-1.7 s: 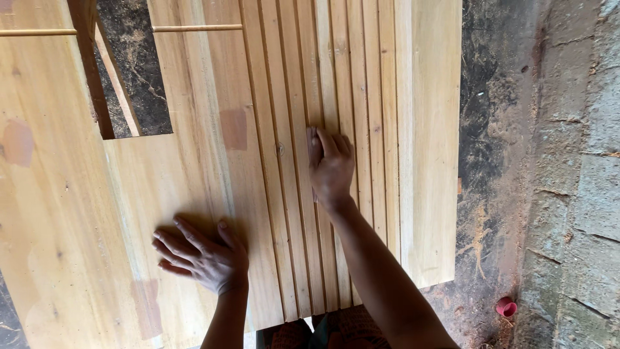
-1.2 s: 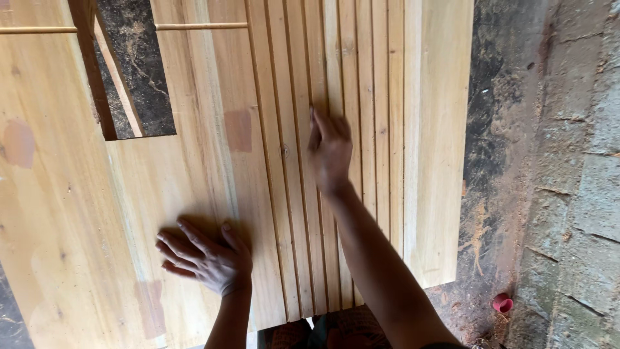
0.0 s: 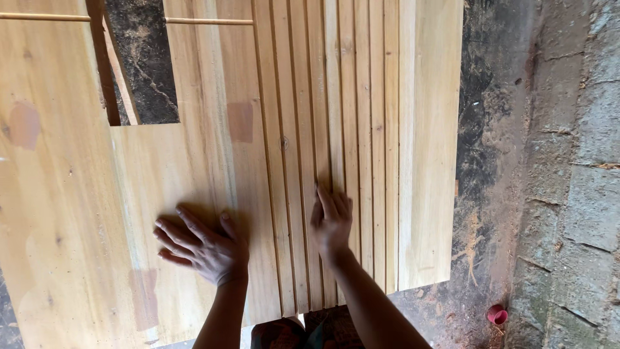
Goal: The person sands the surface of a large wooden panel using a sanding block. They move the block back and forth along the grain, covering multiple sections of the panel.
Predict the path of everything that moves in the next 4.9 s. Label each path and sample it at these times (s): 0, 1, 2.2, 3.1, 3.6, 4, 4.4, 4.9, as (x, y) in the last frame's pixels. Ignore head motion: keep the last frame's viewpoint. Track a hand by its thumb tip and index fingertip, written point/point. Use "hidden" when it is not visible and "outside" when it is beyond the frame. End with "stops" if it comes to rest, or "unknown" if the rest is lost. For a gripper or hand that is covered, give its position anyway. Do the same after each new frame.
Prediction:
small dark sandpaper block: (317, 190) (313, 167) (318, 191) (311, 124) (312, 60) (310, 59) (313, 206) (324, 246)
right hand: (321, 194)/(316, 181) (313, 175)/(311, 157) (325, 189)/(317, 172) (318, 131)/(309, 106) (313, 70)/(313, 56) (319, 71)/(304, 53) (321, 214)/(310, 196) (330, 254)/(323, 240)

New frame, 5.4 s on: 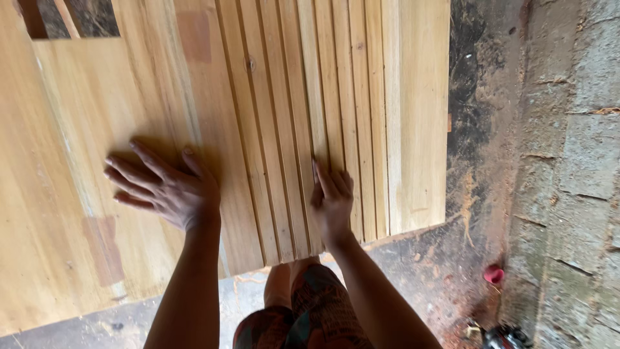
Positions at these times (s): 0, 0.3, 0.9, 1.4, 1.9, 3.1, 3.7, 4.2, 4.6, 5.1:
small dark sandpaper block: (315, 171) (311, 117) (312, 13) (310, 7) (324, 111) outside outside outside outside outside
left hand: (181, 144)/(127, 140) (184, 146)/(128, 141) (188, 144)/(129, 135) (190, 139)/(129, 128) (195, 134)/(134, 110) (159, 12)/outside (160, 12)/outside (161, 14)/outside (156, 12)/outside (154, 19)/outside
right hand: (322, 174)/(315, 158) (317, 122)/(310, 105) (324, 28)/outside (321, 26)/outside (325, 125)/(331, 99) outside outside outside outside outside

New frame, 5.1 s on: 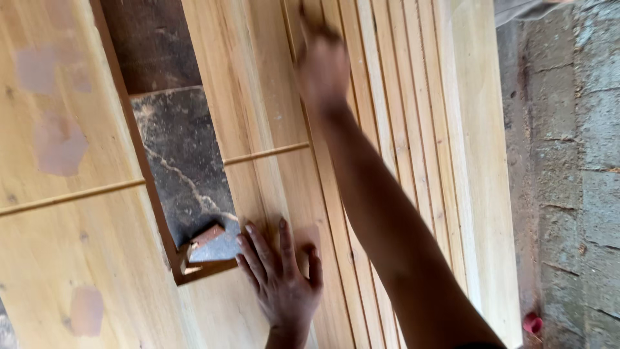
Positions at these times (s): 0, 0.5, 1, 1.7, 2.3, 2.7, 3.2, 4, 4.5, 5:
small dark sandpaper block: (302, 14) (311, 70) (319, 74) (326, 81) (335, 182) (315, 122) (308, 83) (323, 113) (319, 47) (353, 186)
left hand: (309, 248)/(281, 220) (307, 249)/(278, 220) (315, 253)/(286, 224) (315, 257)/(286, 227) (317, 258)/(286, 231) (316, 264)/(286, 238) (318, 265)/(288, 238) (320, 261)/(287, 235) (328, 262)/(298, 235) unknown
right hand: (316, 48)/(304, 27) (317, 94)/(312, 70) (326, 100)/(319, 67) (342, 98)/(326, 68) (340, 203)/(338, 180) (325, 142)/(315, 113) (319, 110)/(309, 76) (336, 125)/(323, 100) (332, 60)/(318, 30) (365, 201)/(358, 180)

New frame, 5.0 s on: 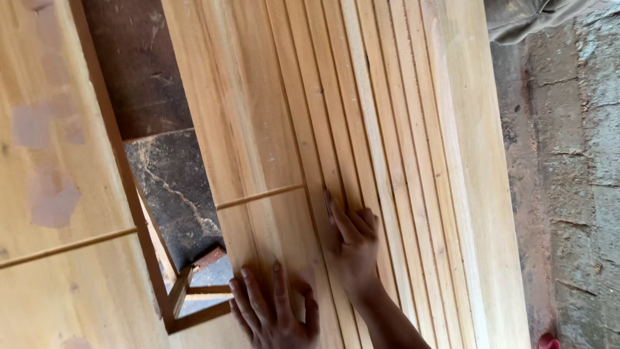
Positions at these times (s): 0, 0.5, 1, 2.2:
small dark sandpaper block: (327, 202) (330, 203) (327, 191) (311, 122)
right hand: (339, 217)/(332, 195) (339, 221)/(337, 202) (329, 200)/(325, 184) (318, 137)/(313, 124)

